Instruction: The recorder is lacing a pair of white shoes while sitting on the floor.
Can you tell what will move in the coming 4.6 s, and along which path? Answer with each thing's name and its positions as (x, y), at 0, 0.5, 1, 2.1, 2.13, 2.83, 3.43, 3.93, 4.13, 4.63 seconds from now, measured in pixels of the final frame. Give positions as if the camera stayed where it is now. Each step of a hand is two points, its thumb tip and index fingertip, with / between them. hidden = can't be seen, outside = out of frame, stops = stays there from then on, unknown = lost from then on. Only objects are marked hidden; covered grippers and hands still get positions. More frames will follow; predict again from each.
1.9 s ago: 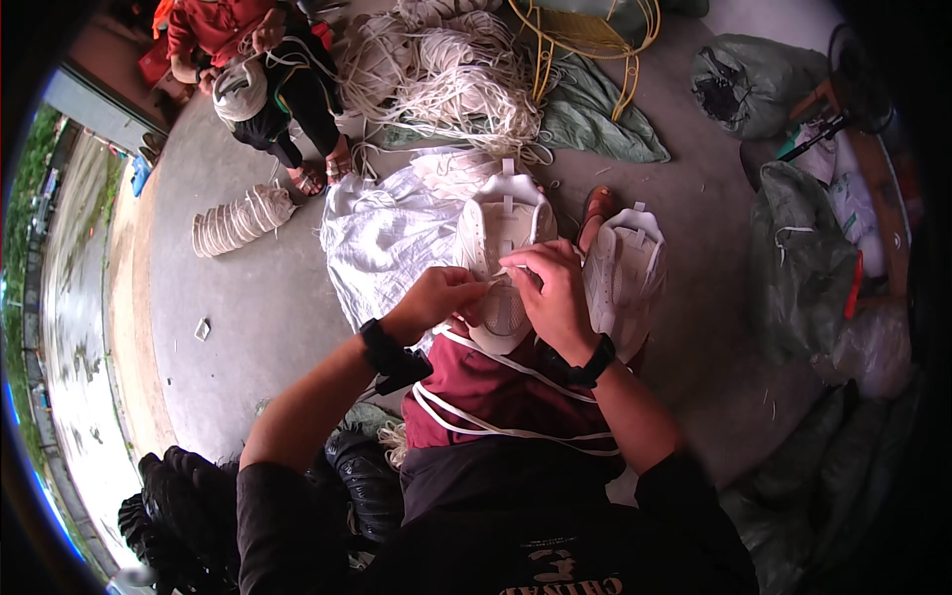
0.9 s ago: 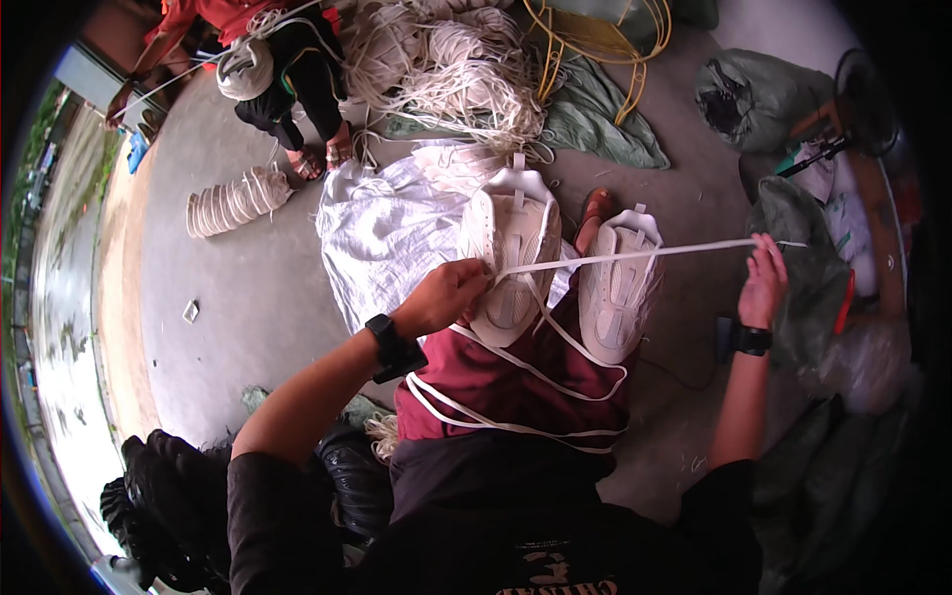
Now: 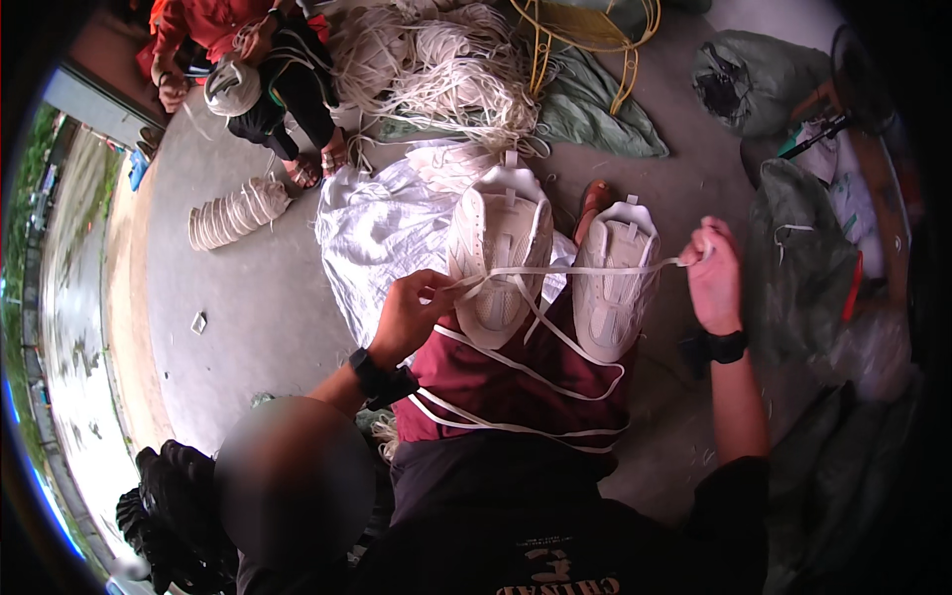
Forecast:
white sneaker: (501, 253) (501, 253) (501, 253) (480, 254) stops
white flat shoelace: (518, 271) (514, 269) (496, 273) (488, 269) (488, 269) (483, 264) stops
left hand: (457, 287)/(458, 286) (456, 292)/(461, 295) (439, 293)/(447, 284) (454, 279)/(452, 285) (457, 279)/(454, 285) (453, 274)/(453, 282) (472, 287)/(452, 283) (497, 296)/(441, 213) stops
right hand: (715, 229)/(709, 218) (553, 267)/(561, 263) (536, 275)/(544, 284) (521, 264)/(531, 277) (520, 265)/(529, 279) (633, 165)/(622, 178) (652, 165)/(641, 170) (628, 158)/(628, 177) (647, 146)/(649, 165) (637, 147)/(640, 165)

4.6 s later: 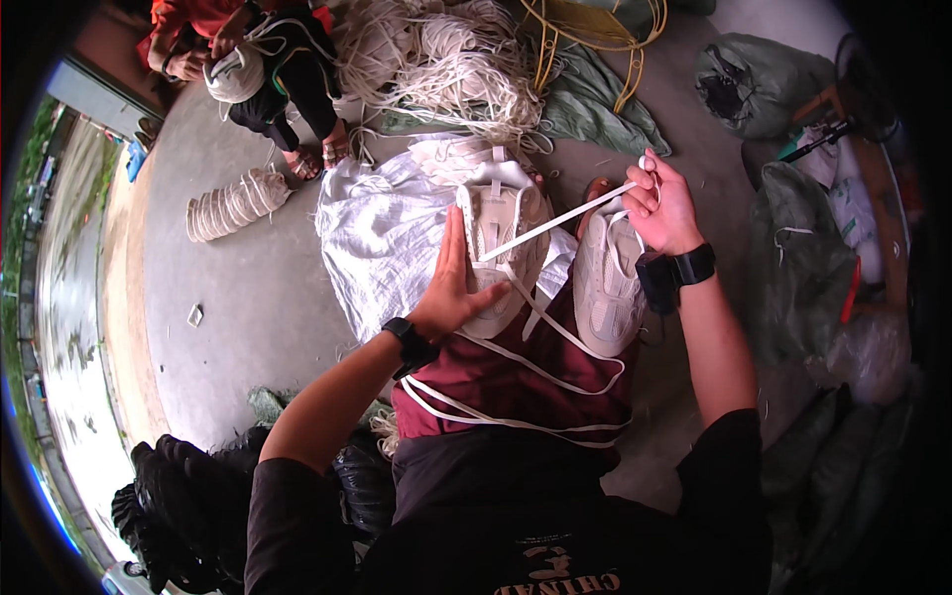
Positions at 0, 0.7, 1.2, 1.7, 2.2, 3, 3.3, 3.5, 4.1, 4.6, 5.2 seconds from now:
white sneaker: (500, 247) (495, 243) (506, 238) (513, 222) (528, 242) stops
white flat shoelace: (504, 251) (536, 273) (556, 310) (572, 307) (572, 288) (564, 243) (574, 242) (551, 257) (584, 284) (637, 294) (589, 271)
left hand: (509, 285)/(458, 204) (495, 266)/(450, 199) (522, 278)/(528, 267) (547, 281)/(553, 269) (610, 260)/(620, 181) (258, 147)/(260, 115) (257, 367)/(198, 341) outside outside unknown
right hand: (655, 145)/(658, 163) (664, 261)/(656, 298) (639, 368)/(641, 378) (647, 359)/(647, 368) (660, 360)/(648, 362) (680, 380)/(683, 398) (679, 380)/(679, 399) (675, 388)/(677, 405) (687, 402)/(686, 418) (690, 407)/(686, 421) (697, 413)/(690, 411)

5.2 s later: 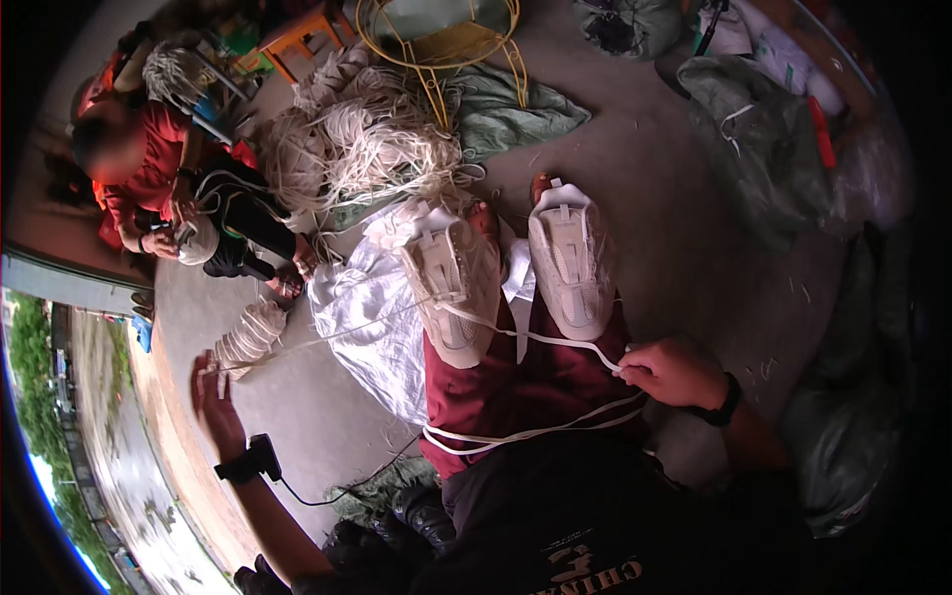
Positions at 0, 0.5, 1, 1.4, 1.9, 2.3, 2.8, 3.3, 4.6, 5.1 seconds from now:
white sneaker: (454, 286) (454, 286) (446, 272) (451, 264) stops
white flat shoelace: (451, 306) (433, 310) (435, 287) (440, 268) stops
left hand: (214, 372)/(206, 354) (401, 314)/(397, 293) (421, 278)/(419, 270) (427, 272)/(428, 267) stops
right hand: (631, 375)/(628, 373) (546, 339)/(537, 308) (454, 272)/(460, 217) (456, 256)/(469, 206) (448, 240)/(465, 192) (448, 236)/(466, 195) (451, 232)/(467, 195) (450, 237)/(465, 196) (456, 246)/(469, 198) (456, 249)/(469, 200)

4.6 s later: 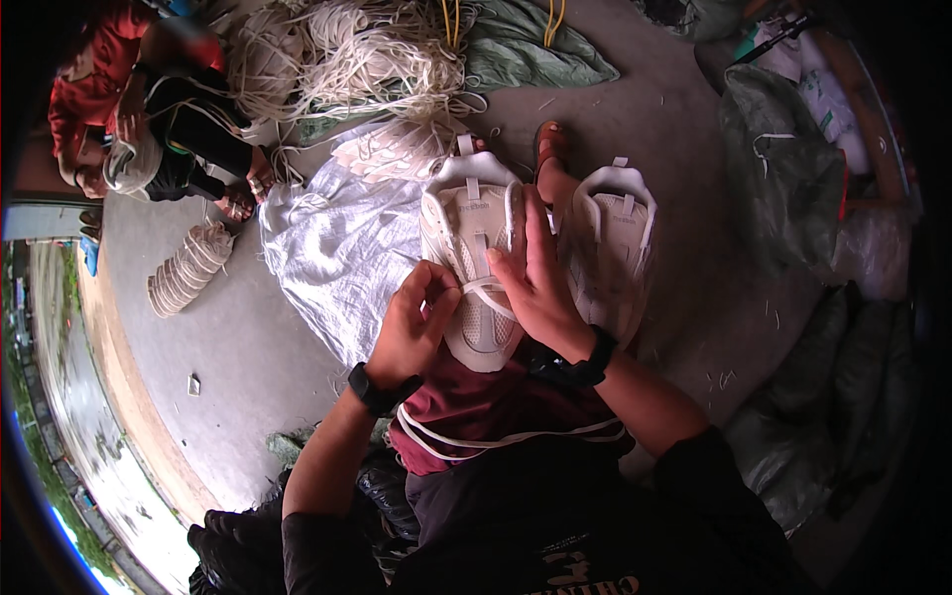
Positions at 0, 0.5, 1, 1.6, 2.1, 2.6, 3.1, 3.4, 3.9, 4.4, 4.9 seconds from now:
white sneaker: (474, 257) (478, 261) (476, 264) (474, 268) (474, 264) (470, 244) (478, 230) (480, 230) (483, 229) (483, 229) (482, 240)
white flat shoelace: (476, 287) (476, 289) (476, 291) (475, 294) (474, 291) (485, 288) (494, 281) (495, 282) (493, 274) (492, 272) (473, 277)

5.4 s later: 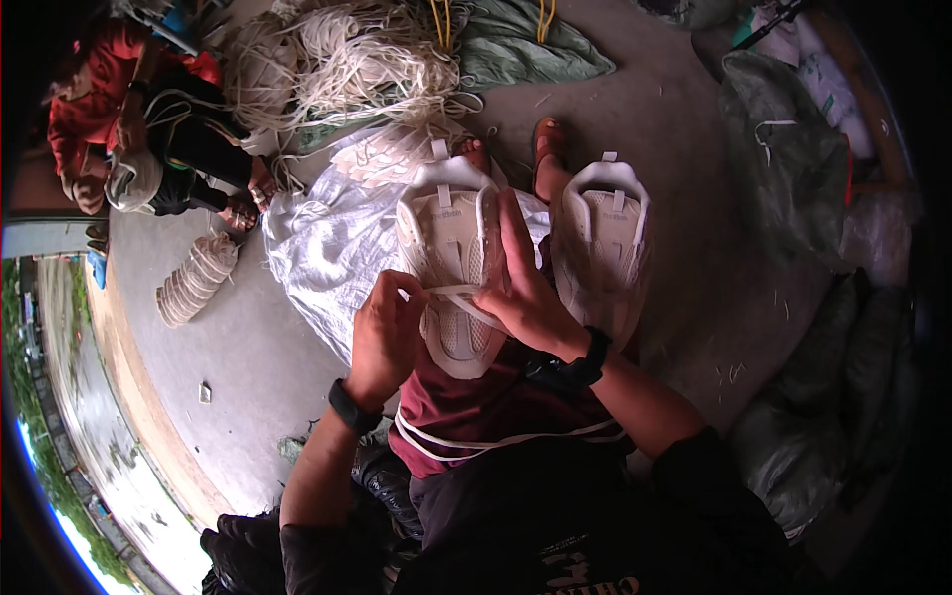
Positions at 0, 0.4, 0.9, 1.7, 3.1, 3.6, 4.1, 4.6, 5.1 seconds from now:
white sneaker: (454, 263) (452, 267) (452, 269) (467, 277) stops
white flat shoelace: (452, 293) (439, 296) (367, 308) (262, 404) (421, 489) (449, 501) (458, 494) (452, 465) (445, 460)
left hand: (425, 294)/(417, 293) (346, 288)/(343, 285) (153, 342)/(154, 341) (108, 513)/(110, 511) (165, 386)/(176, 382) (388, 369)/(389, 367) (407, 363)/(399, 359) (387, 353)/(399, 359) (373, 354)/(399, 362)
right hand: (484, 289)/(511, 192) (485, 300)/(514, 200) (467, 321)/(497, 228) (465, 409)/(484, 319) outside outside outside outside outside

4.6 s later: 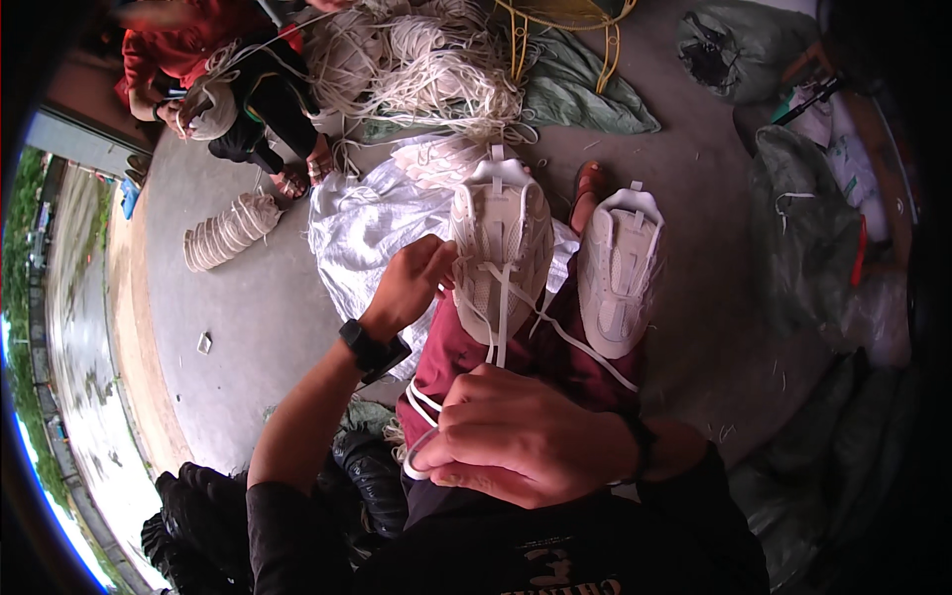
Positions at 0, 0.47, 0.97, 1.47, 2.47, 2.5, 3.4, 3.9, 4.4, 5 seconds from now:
white flat shoelace: (503, 312) (496, 310) (496, 314) (495, 313) (475, 324) (472, 326) (385, 376) (367, 387) (359, 393) (341, 409)
left hand: (452, 249)/(456, 262) (443, 242)/(458, 261) (459, 277)/(452, 265) (453, 266)/(457, 262) (374, 279)/(386, 274) (370, 282)/(383, 276) (319, 333)/(323, 323) (311, 343)/(315, 329) (293, 345)/(311, 333) (305, 370)/(300, 350)
right hand: (445, 484)/(438, 467) (424, 462)/(404, 445) (427, 464)/(412, 447) (424, 463)/(414, 445) (420, 469)/(412, 454) (418, 470)/(410, 455) (370, 485)/(363, 477) (363, 485)/(353, 478) (359, 483)/(349, 477) (353, 487)/(343, 482)

